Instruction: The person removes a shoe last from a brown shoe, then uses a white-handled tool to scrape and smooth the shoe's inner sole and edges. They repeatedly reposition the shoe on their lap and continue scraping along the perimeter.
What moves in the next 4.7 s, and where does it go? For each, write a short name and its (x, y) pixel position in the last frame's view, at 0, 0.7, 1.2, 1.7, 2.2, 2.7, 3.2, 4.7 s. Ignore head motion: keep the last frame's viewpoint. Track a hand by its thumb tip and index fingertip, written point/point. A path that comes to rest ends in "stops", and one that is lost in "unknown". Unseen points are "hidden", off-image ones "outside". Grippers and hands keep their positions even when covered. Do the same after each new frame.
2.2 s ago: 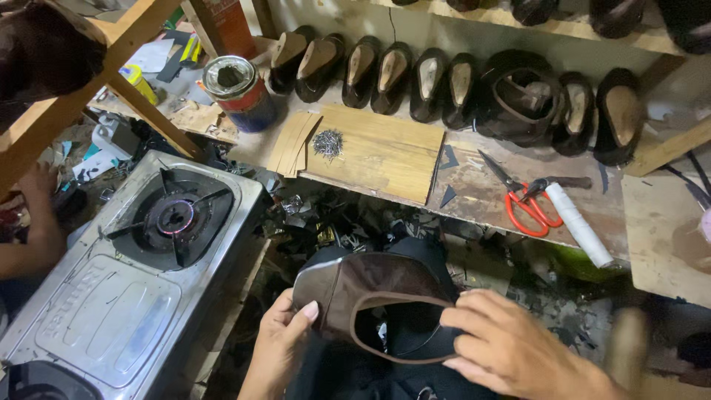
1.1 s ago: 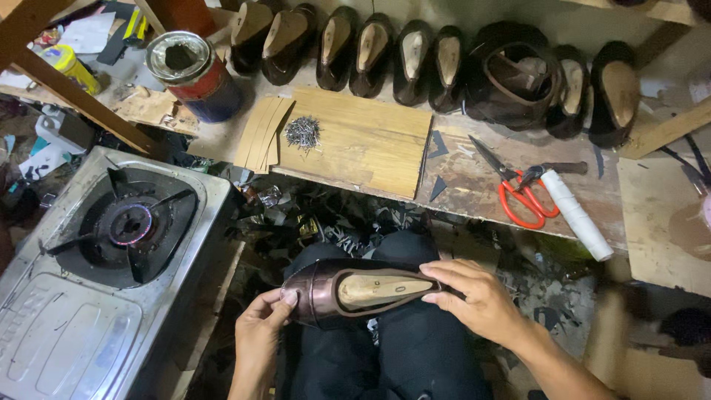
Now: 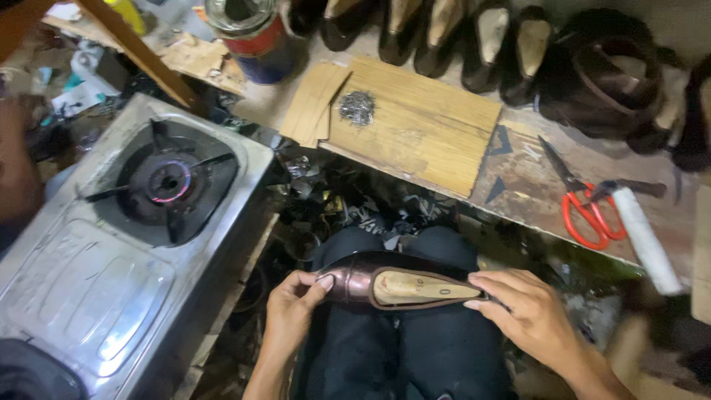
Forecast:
brown leather shoe on a wooden last: (394, 284) (400, 290) (400, 292) (404, 316) (424, 304) (410, 291) (416, 316) (432, 397)
left hand: (327, 282)/(324, 285) (325, 281)/(322, 287) (313, 289)/(312, 293) (313, 319)/(313, 322) (329, 305)/(327, 310) (338, 306)/(336, 313) (365, 361)/(347, 332) (436, 397)/(426, 359)
right hand: (476, 309)/(477, 281) (474, 313)/(477, 285) (473, 324)/(474, 286) (486, 342)/(479, 313) (503, 309)/(506, 289) (399, 351)/(405, 336) (420, 353)/(423, 325) outside

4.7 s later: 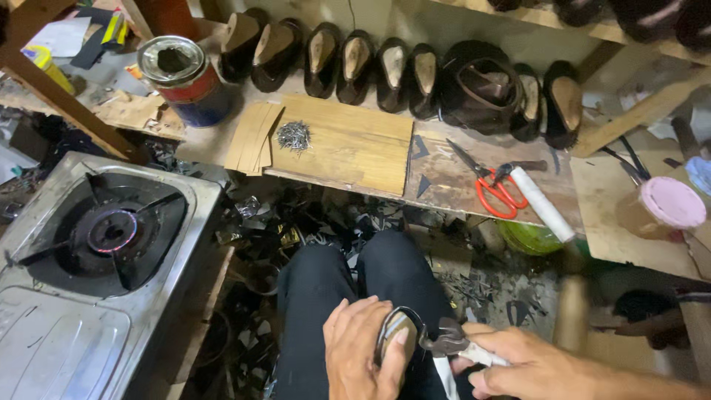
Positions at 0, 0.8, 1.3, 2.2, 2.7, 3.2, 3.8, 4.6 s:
brown leather shoe on a wooden last: (398, 339) (436, 371) (398, 347) (391, 359) (386, 358) (374, 340) (370, 334) (371, 309)
white-handled lasting pliers: (458, 347) (473, 358) (429, 337) (422, 339) (422, 337) (437, 324) (383, 317) (413, 356)
left hand: (401, 339)/(387, 310) (440, 375)/(431, 338) (393, 326)/(394, 292) (392, 302)/(390, 306) (376, 313)/(373, 297) (354, 321)/(358, 278) (350, 320)/(355, 271) (307, 285)/(290, 242)
right hand: (481, 387)/(458, 379) (495, 381)/(516, 391) (428, 347)/(427, 336) (418, 355)/(434, 356) (418, 345)/(412, 348) (439, 343)/(437, 340) (391, 343)/(385, 333) (413, 337)/(411, 321)

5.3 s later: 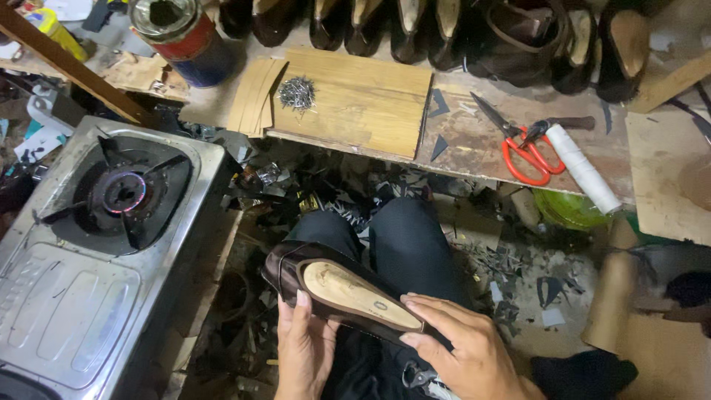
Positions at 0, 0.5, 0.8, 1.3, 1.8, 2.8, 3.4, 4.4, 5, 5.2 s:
brown leather shoe on a wooden last: (342, 293) (348, 315) (381, 328) (382, 340) (384, 340) (364, 278) (363, 272) (347, 264) (357, 276) (357, 276)
white-handled lasting pliers: (433, 386) (433, 386) hidden hidden hidden (479, 320) (603, 305) (428, 249) (447, 278) (446, 274)
left hand: (301, 294)/(304, 269) (302, 305)/(307, 278) (344, 330)/(358, 305) (337, 343)/(344, 345) (363, 345)/(409, 323) (410, 300)/(396, 267) (410, 284)/(396, 257) (398, 261)/(389, 244) (404, 281)/(402, 262) (404, 284)/(402, 266)
right hand: (412, 338)/(414, 302) (422, 373)/(412, 333) (419, 333)/(409, 319) (434, 339)/(437, 333) (430, 333)/(424, 337) (472, 352)/(474, 325) (529, 277)/(536, 216) (421, 255)/(421, 251) (437, 286)/(434, 287) (452, 276)/(445, 279)

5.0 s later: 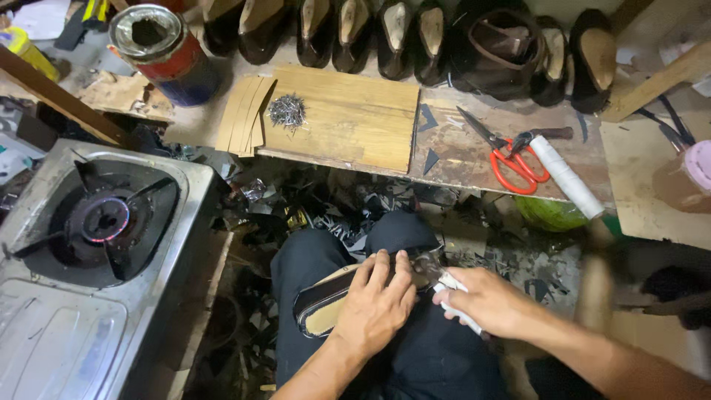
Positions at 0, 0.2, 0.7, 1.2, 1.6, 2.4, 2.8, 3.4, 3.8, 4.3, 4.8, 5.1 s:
brown leather shoe on a wooden last: (361, 293) (362, 293) (356, 286) (367, 288) (372, 285) (368, 283) (356, 299) (369, 267) (365, 268) (366, 274) (368, 262) (363, 257)
white-handled lasting pliers: (449, 289) (447, 284) (442, 275) (501, 265) (490, 279) (466, 280) (458, 295) (405, 327) (367, 343) (365, 334) (375, 321) (362, 318)
left hand: (409, 295)/(405, 276) (409, 299)/(406, 280) (409, 287)/(399, 267) (413, 298)/(404, 277) (415, 298)/(403, 274) (418, 297)/(404, 277) (432, 292)/(419, 258) (327, 306)/(313, 279) (327, 329)/(316, 306) (324, 334)/(318, 305) (328, 321)/(326, 293) (328, 293)/(321, 270)
right hand: (440, 297)/(435, 298) (452, 286)/(445, 289) (436, 284)/(442, 294) (488, 265)/(476, 260) (466, 277)/(458, 278) (451, 276)/(443, 285) (449, 299)/(447, 314) (401, 335)/(390, 330) (370, 352)/(360, 340) (364, 341)/(363, 324) (383, 335)/(387, 325) (369, 325)/(369, 313)

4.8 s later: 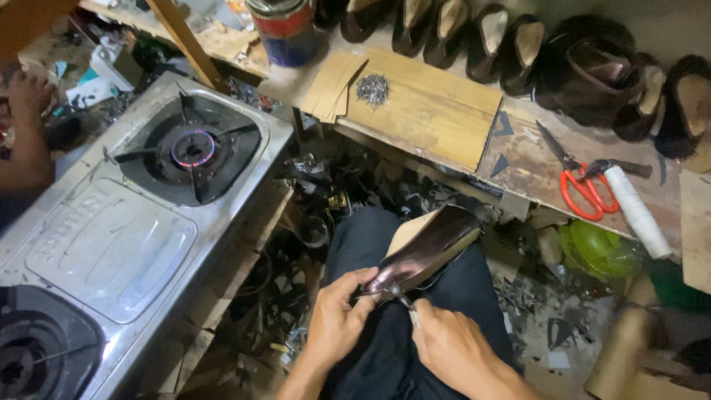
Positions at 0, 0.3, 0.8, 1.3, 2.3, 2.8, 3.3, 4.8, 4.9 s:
brown leather shoe on a wooden last: (422, 253) (418, 247) (419, 248) (421, 248) (408, 267) (400, 261) (374, 294) (182, 123) (180, 123)
white-handled lasting pliers: (411, 311) (401, 305) (413, 301) (414, 329) (464, 192) (438, 114) (459, 267) (207, 101) (205, 102)
left hand: (372, 298)/(375, 272) (378, 271)/(375, 249) (374, 281)/(372, 245) (376, 301)/(378, 256) (361, 309)/(354, 277) (354, 301)/(347, 272) (335, 313)/(348, 295) (340, 294)/(336, 284) (342, 293)/(339, 284)
right hand: (417, 326)/(421, 319) (406, 313)/(408, 303) (409, 310)/(415, 302) (412, 336)/(411, 339) (467, 203)/(459, 189) (437, 128)/(441, 123) (448, 282)/(453, 273) (219, 107)/(201, 86) (217, 108)/(200, 88)

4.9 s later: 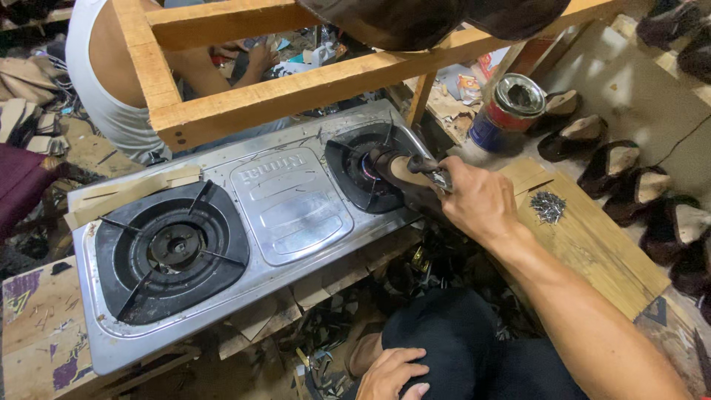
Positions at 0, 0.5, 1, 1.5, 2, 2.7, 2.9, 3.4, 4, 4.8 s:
brown leather shoe on a wooden last: (408, 178) (426, 356) outside outside outside outside outside outside outside outside
white-handled lasting pliers: (438, 176) (494, 388) outside outside outside outside outside outside outside outside
left hand: (423, 387)/(420, 374) (412, 360)/(420, 298) outside outside outside outside outside outside outside outside
right hand: (443, 184)/(442, 164) (468, 377)/(469, 364) outside outside outside outside outside outside outside outside

